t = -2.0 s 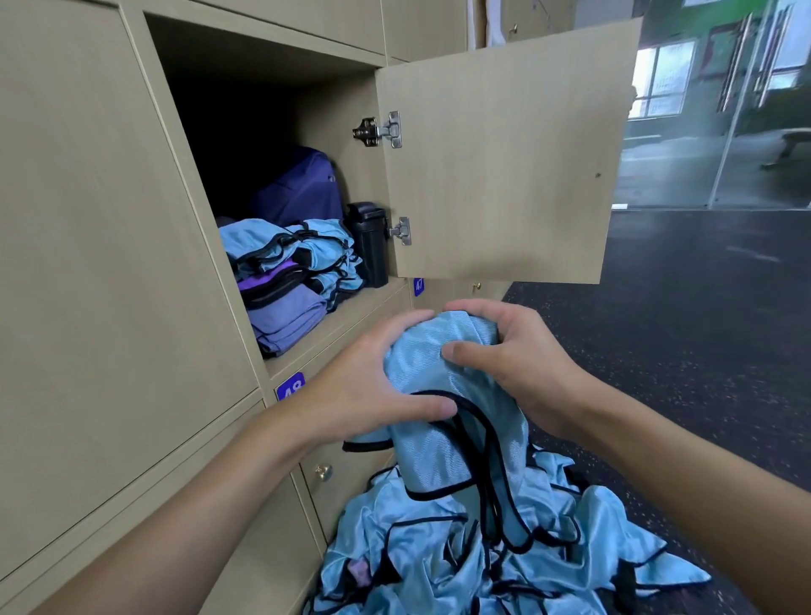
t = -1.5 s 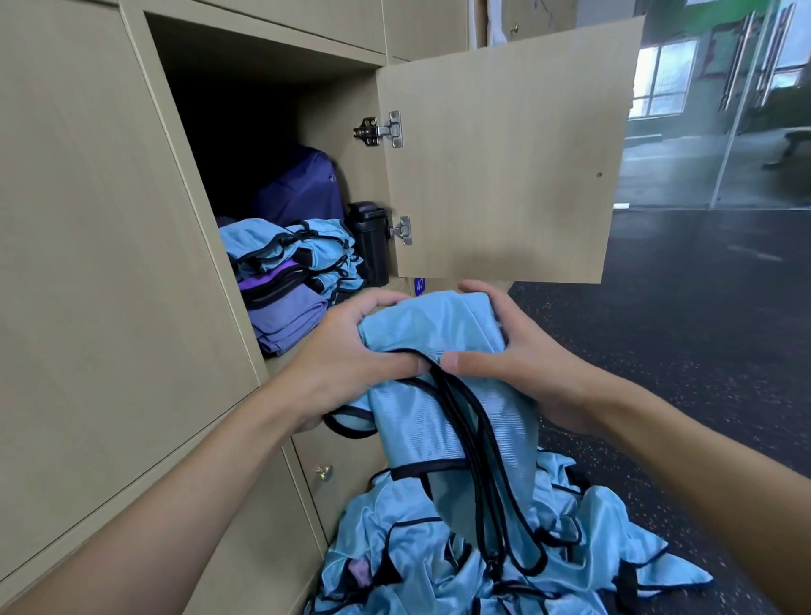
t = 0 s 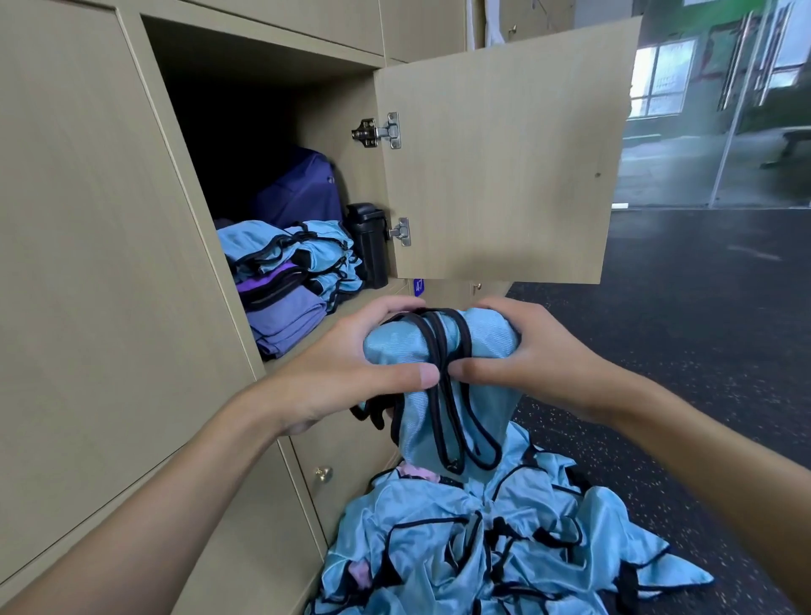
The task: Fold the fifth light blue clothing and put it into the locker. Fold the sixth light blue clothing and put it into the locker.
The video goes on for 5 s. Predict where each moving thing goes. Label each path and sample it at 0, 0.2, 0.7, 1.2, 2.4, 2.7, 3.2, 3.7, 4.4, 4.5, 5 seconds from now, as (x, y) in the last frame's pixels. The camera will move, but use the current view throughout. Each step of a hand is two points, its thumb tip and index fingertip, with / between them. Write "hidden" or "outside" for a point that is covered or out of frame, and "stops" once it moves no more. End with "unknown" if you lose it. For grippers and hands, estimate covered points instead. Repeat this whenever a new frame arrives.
light blue vest with black trim: (446, 374) (457, 361) (425, 309) (376, 258) (292, 235) (283, 239) (285, 237) (303, 223) stops
left hand: (437, 378)/(433, 302) (458, 396)/(435, 288) (416, 313)/(386, 268) (379, 269)/(360, 217) (304, 241)/(265, 206) (299, 241)/(261, 212) (298, 239)/(261, 216) (343, 243)/(323, 219) (445, 497)/(438, 481) (433, 502)/(429, 479) (387, 502)/(385, 496)
right hand: (449, 371)/(450, 332) (453, 349)/(453, 309) (419, 322)/(440, 234) (374, 258)/(369, 224) (293, 241)/(280, 202) (288, 241)/(279, 205) (296, 246)/(289, 198) (348, 256)/(344, 218) (488, 516)/(496, 489) (475, 515)/(483, 486) (429, 517)/(435, 488)

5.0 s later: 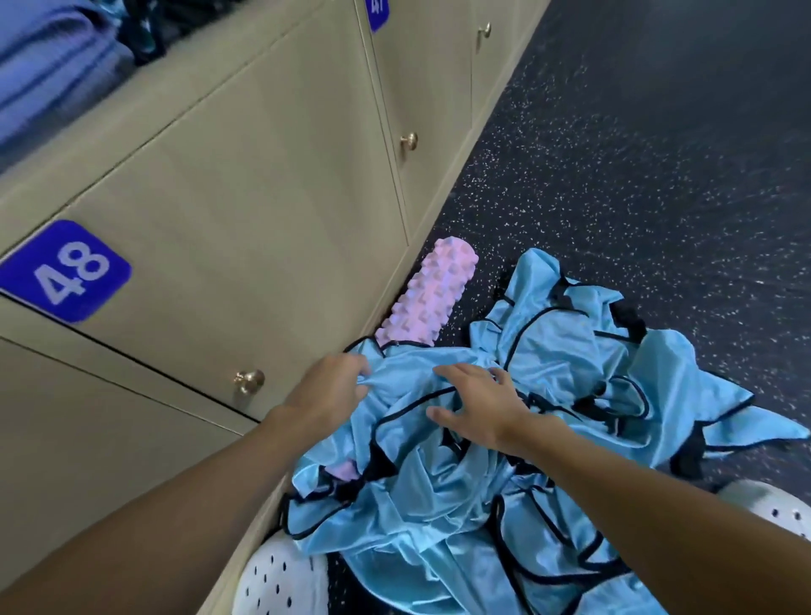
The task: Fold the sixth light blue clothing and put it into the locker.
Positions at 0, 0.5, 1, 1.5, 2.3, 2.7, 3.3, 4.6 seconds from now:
light blue vest with black trim: (399, 457) (362, 453) hidden hidden hidden hidden (379, 485) (411, 474)
left hand: (366, 385)/(363, 376) (342, 213)/(350, 204) unknown
right hand: (426, 404)/(434, 360) (381, 256)/(384, 228) outside outside outside outside (487, 357)/(495, 379) (498, 412)/(502, 391)

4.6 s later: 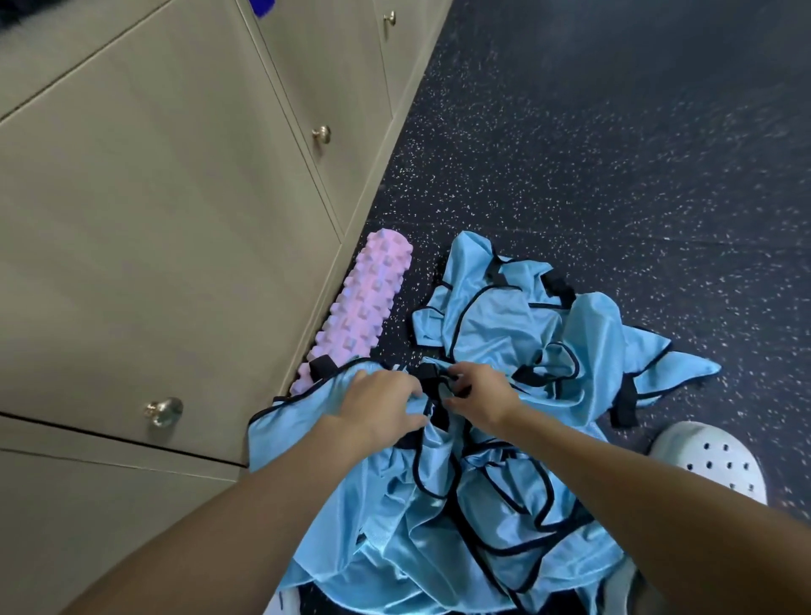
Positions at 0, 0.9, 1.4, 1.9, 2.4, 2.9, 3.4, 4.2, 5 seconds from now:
light blue vest with black trim: (367, 476) (333, 434) (145, 442) outside (148, 448) (335, 476) (353, 427) (313, 471) (211, 551)
left hand: (429, 411)/(420, 385) (331, 241)/(329, 257) unknown
right hand: (447, 397)/(449, 376) (364, 338)/(357, 326) (108, 185)/(196, 157) unknown

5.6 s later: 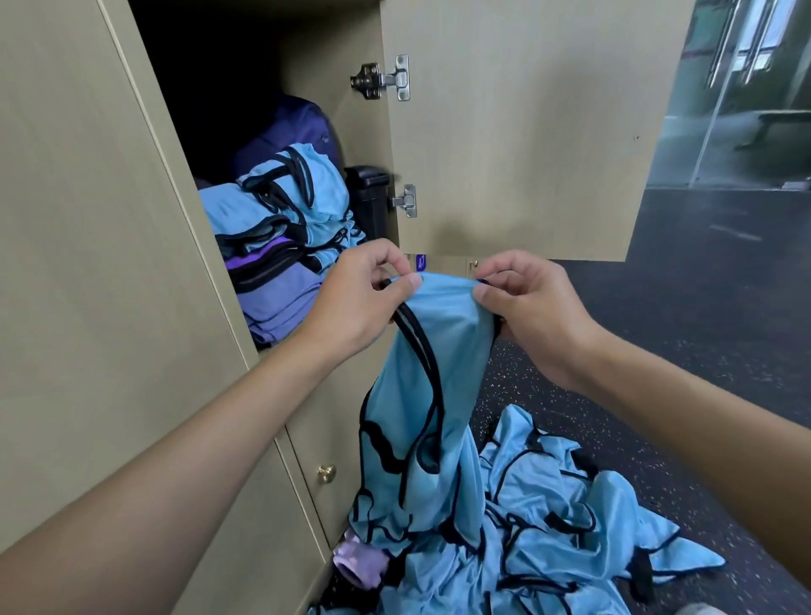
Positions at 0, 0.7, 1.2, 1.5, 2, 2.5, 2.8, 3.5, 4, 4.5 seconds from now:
light blue vest with black trim: (428, 418) (443, 417) (462, 413) (452, 426) (456, 421) (445, 421) (458, 426) (439, 410) (423, 424) (453, 435)
left hand: (416, 276)/(404, 282) (422, 221)/(424, 228) (449, 225)/(464, 224) (428, 227)/(452, 220) (439, 225)/(440, 229) (455, 212)/(451, 220) (468, 226)/(455, 205) (412, 173)/(402, 193) (378, 203)/(392, 209) (445, 307)/(441, 316)
right hand: (475, 290)/(473, 279) (463, 262)/(455, 228) (496, 215)/(486, 213) (454, 261)/(466, 242) (481, 245)/(481, 242) (456, 248)/(454, 234) (470, 226)/(455, 238) (463, 248)/(455, 238) (447, 349)/(441, 358) (462, 318)/(462, 323)

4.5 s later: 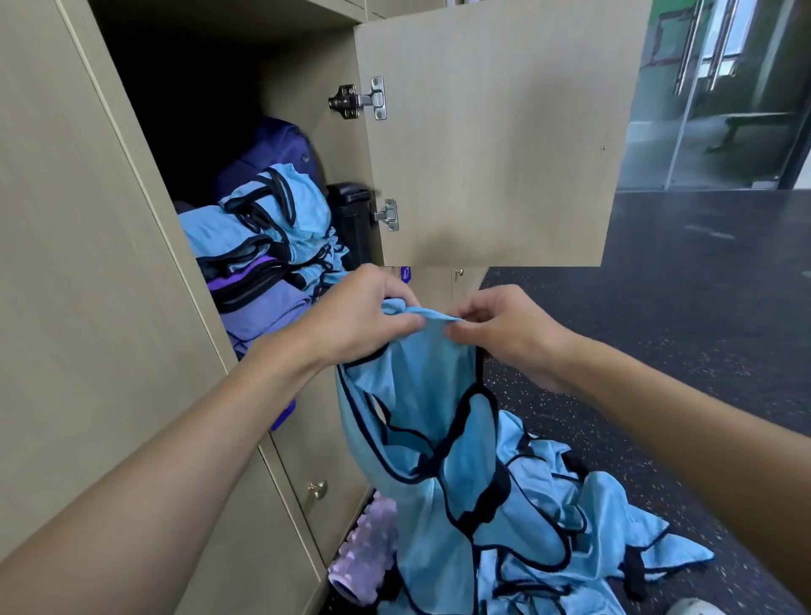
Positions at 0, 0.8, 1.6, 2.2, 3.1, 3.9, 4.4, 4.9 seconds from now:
light blue vest with black trim: (437, 444) (442, 426) (452, 452) (450, 448) (480, 393) (439, 420) (444, 396) (433, 413)
left hand: (425, 319)/(421, 328) (400, 261)/(403, 264) (435, 271)/(417, 271) (421, 255)/(437, 227) (444, 198)/(457, 162) (441, 216)/(418, 235) (374, 197)/(375, 208) (389, 212)/(385, 207)
right hand: (442, 330)/(442, 334) (518, 306)/(494, 304) (467, 265)/(459, 272) (446, 273)/(454, 260) (492, 176)/(474, 171) (460, 275)/(440, 270) (473, 280)/(436, 271) (433, 316)/(434, 332)

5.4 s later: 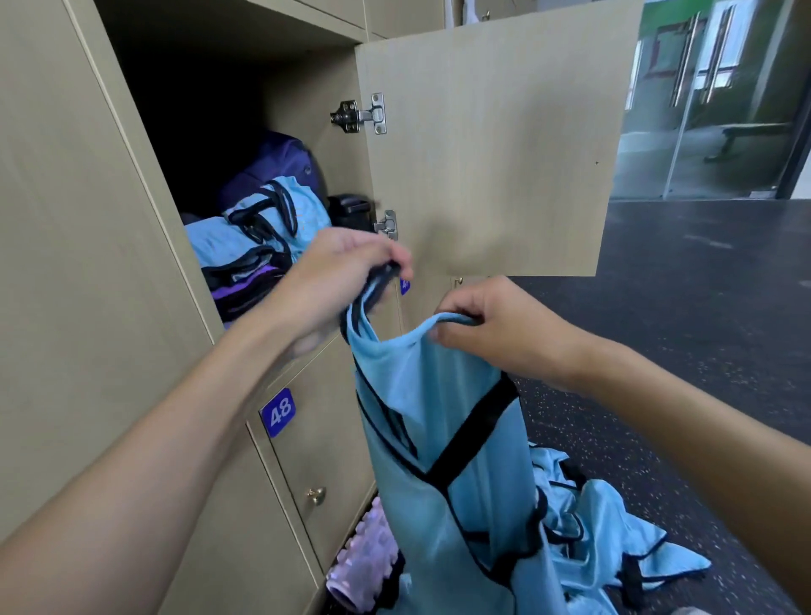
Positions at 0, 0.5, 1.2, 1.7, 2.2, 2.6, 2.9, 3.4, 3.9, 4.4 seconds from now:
light blue vest with black trim: (450, 450) (442, 445) (400, 478) (422, 447) (424, 427) (459, 453) (464, 460) (435, 435) (405, 422) (421, 423)
left hand: (388, 261)/(410, 275) (407, 299)/(405, 294) (388, 291)/(415, 254) (380, 280)/(398, 237) (347, 263)/(398, 266) (440, 293)/(425, 273) (435, 290)/(434, 259) (353, 215)/(354, 227) (379, 219)/(381, 232) (314, 195)/(317, 206)
right hand: (430, 331)/(455, 344) (456, 314)/(469, 324) (399, 362)/(390, 344) (403, 319)/(414, 333) (427, 270)/(442, 306) (440, 278)/(435, 298) (440, 279)/(441, 291) (459, 308)/(465, 313) (411, 327)/(405, 335) (430, 350)/(436, 342)

